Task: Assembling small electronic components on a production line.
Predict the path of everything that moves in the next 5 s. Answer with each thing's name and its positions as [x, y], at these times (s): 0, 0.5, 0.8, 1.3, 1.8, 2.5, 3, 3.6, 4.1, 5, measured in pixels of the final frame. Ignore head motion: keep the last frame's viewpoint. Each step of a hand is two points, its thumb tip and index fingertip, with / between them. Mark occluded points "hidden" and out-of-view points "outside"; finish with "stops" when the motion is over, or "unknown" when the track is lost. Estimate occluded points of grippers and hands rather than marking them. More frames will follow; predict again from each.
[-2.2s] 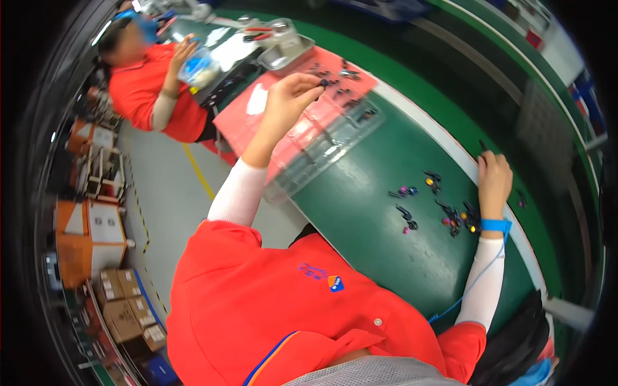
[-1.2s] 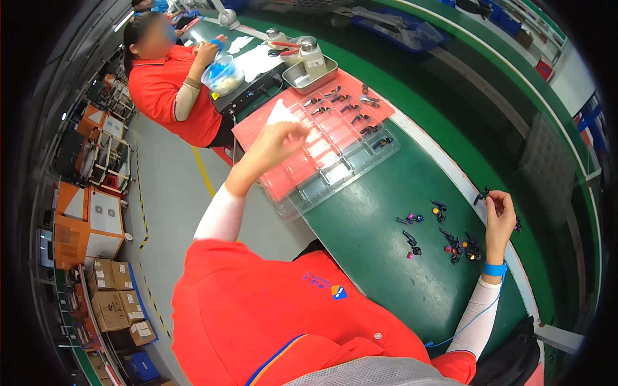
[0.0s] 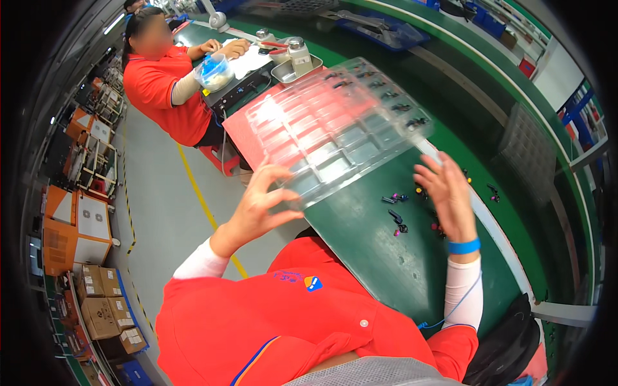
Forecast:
clear plastic compartment tray: [338, 130] [418, 104] [440, 117] [432, 117] [425, 110] [373, 29] [349, 22] [356, 23] [351, 5] [351, 5]
black earbud with silver stem: [358, 95] [360, 95] [362, 95] [348, 68] [333, 42] stops
black earbud with wired pink speaker: hidden hidden hidden hidden hidden hidden hidden [466, 166] [467, 179] [460, 181]
left hand: [298, 217]/[294, 197] [364, 113]/[361, 100] [358, 100]/[365, 96] [359, 55]/[359, 55] [396, 64]/[383, 62] [356, 31]/[356, 37] [339, 25]/[334, 35] [353, 28]/[346, 25] [463, 140]/[471, 137] [458, 171]/[459, 168]
right hand: [446, 161]/[436, 154] [462, 136]/[452, 132] [488, 147]/[478, 141] [486, 154]/[478, 149] [487, 145]/[479, 139] [466, 152]/[460, 148] [454, 155]/[453, 149] [475, 146]/[473, 138] [478, 179]/[483, 180] [454, 184]/[467, 183]

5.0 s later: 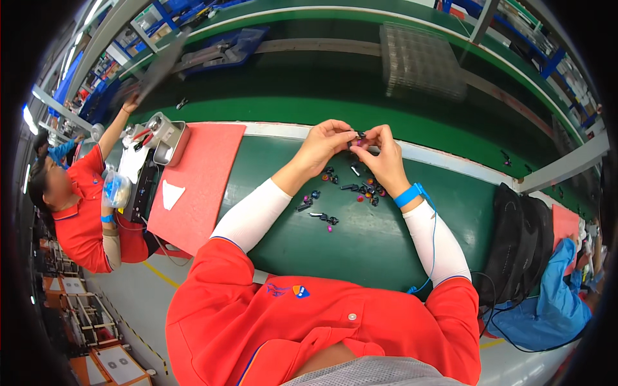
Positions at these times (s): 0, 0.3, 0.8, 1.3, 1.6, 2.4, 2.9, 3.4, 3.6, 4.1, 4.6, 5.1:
black earbud with wired pink speaker: [359, 139] [353, 140] [356, 148] [354, 157] [352, 156] [349, 155] [347, 150] [356, 139] stops
left hand: [350, 133]/[350, 129] [349, 136]/[353, 131] [352, 142]/[361, 139] [354, 148]/[359, 148] [354, 146]/[357, 149] [357, 144]/[356, 143] [353, 148]/[359, 148] [353, 144]/[364, 141] [359, 149]/[367, 145] [359, 152]/[364, 143] stops
right hand: [356, 146]/[367, 136] [361, 144]/[367, 137] [364, 142]/[366, 136] [362, 143]/[364, 138] [361, 147]/[362, 138] [370, 147]/[370, 149] [367, 148]/[361, 141] [370, 144]/[374, 137] [370, 146]/[374, 140] [371, 146]/[374, 143] [366, 148]/[366, 148] [365, 149]/[367, 149]

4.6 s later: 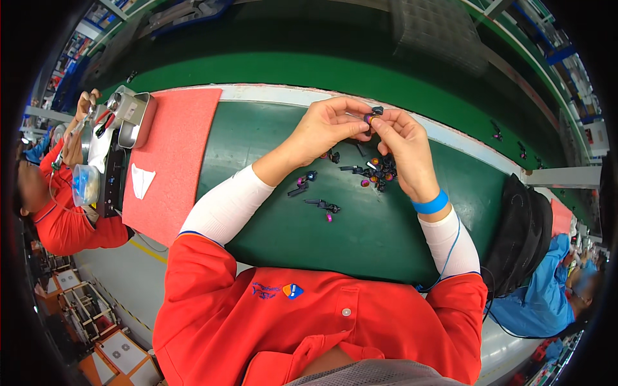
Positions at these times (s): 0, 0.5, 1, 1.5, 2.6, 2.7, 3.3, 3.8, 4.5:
black earbud with wired pink speaker: [374, 116] [372, 118] [368, 121] [374, 143] [266, 67] stops
black earbud with wired pink speaker: hidden hidden hidden hidden [373, 125] [372, 122] [365, 134] [359, 135] [364, 139]
left hand: [365, 124]/[369, 111] [364, 125]/[369, 113] [360, 121]/[367, 113] [368, 133]/[378, 116] [367, 110]/[375, 106] [362, 112]/[370, 112] [363, 120]/[366, 123] [364, 124]/[365, 126] [360, 123]/[364, 129]
right hand: [375, 121]/[374, 119] [374, 121]/[375, 121] [372, 125]/[376, 123] [371, 123]/[367, 115] [376, 123]/[381, 117] [381, 120]/[386, 115] [372, 125]/[377, 119] [366, 127]/[371, 121] [373, 126]/[370, 118]

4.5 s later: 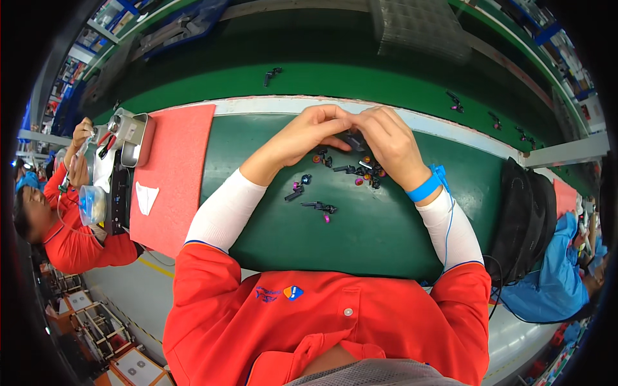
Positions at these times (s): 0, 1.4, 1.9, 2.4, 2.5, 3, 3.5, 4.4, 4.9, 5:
black earbud with wired pink speaker: [354, 139] [355, 114] [355, 117] [352, 134] [349, 134] [302, 77] [265, 79] stops
black earbud with wired pink speaker: [322, 157] [322, 157] [322, 157] [322, 157] [322, 157] [322, 157] [315, 150] [349, 130] [360, 128] [360, 128]
left hand: [349, 124]/[354, 129] [353, 127]/[358, 114] [354, 126]/[359, 114] [357, 127]/[364, 111] [357, 129]/[364, 113] [310, 76]/[304, 71] [309, 77]/[305, 65] [341, 99]/[359, 116] [350, 117]/[359, 116] [349, 115]/[359, 115]
right hand: [362, 125]/[358, 118] [365, 121]/[365, 122] [360, 123]/[364, 120] [363, 118]/[359, 107] [360, 121]/[353, 110] [354, 137]/[357, 132] [324, 160]/[323, 156] [373, 127]/[365, 123] [370, 121]/[368, 115] [369, 122]/[369, 114]

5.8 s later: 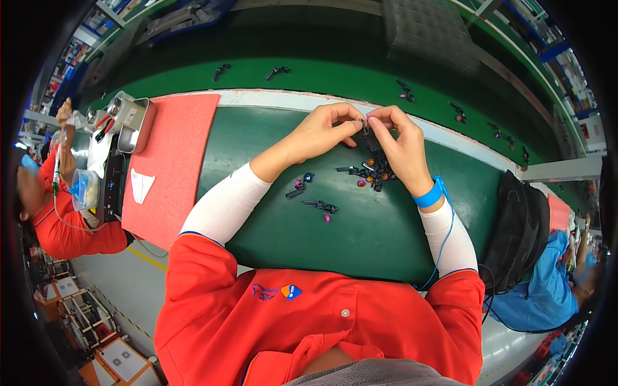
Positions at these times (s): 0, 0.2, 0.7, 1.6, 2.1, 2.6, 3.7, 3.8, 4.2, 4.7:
black earbud with wired pink speaker: [368, 135] [366, 135] [364, 143] [364, 136] [371, 123] [373, 118] [373, 122] [374, 122] [372, 129] [350, 102]
left hand: [362, 125]/[364, 127] [361, 122]/[363, 127] [361, 127]/[359, 129] [359, 121]/[362, 120] [361, 123]/[369, 116] [363, 129]/[368, 119] [359, 125]/[364, 115] [359, 125]/[366, 115] [363, 127]/[370, 111] [345, 106]/[346, 93]
right hand: [372, 123]/[373, 118] [371, 123]/[371, 118] [365, 128]/[366, 121] [368, 127]/[369, 120] [374, 120]/[378, 114] [377, 119]/[384, 111] [368, 123]/[372, 125] [367, 125]/[370, 126] [370, 122]/[370, 110] [370, 110]/[369, 101]

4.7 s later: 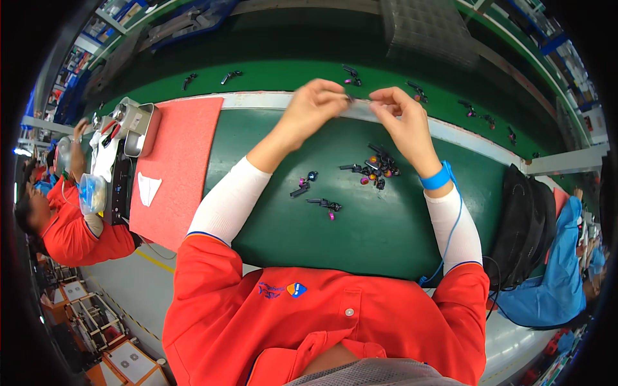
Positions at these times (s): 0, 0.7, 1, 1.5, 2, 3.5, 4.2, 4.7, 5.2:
black earbud with wired pink speaker: [349, 99] [286, 78] [257, 70] stops
black earbud with wired pink speaker: [351, 75] [342, 81] [345, 113] [359, 121] [350, 131] [364, 107] [364, 107] [363, 107] [359, 112]
left hand: [346, 105]/[346, 92] [306, 65]/[301, 52] [354, 98]/[363, 93] [364, 114]/[367, 117] [358, 116]/[360, 123] [360, 110]/[369, 107] [361, 117]/[366, 106] [360, 115]/[364, 105] [359, 113]/[365, 104]
right hand: [371, 108]/[369, 98] [354, 89]/[357, 83] [367, 105]/[367, 99] [373, 111]/[376, 105] [363, 121]/[362, 112] [373, 108]/[379, 105] [372, 110]/[374, 112] [370, 111]/[371, 113] [369, 111]/[371, 104]

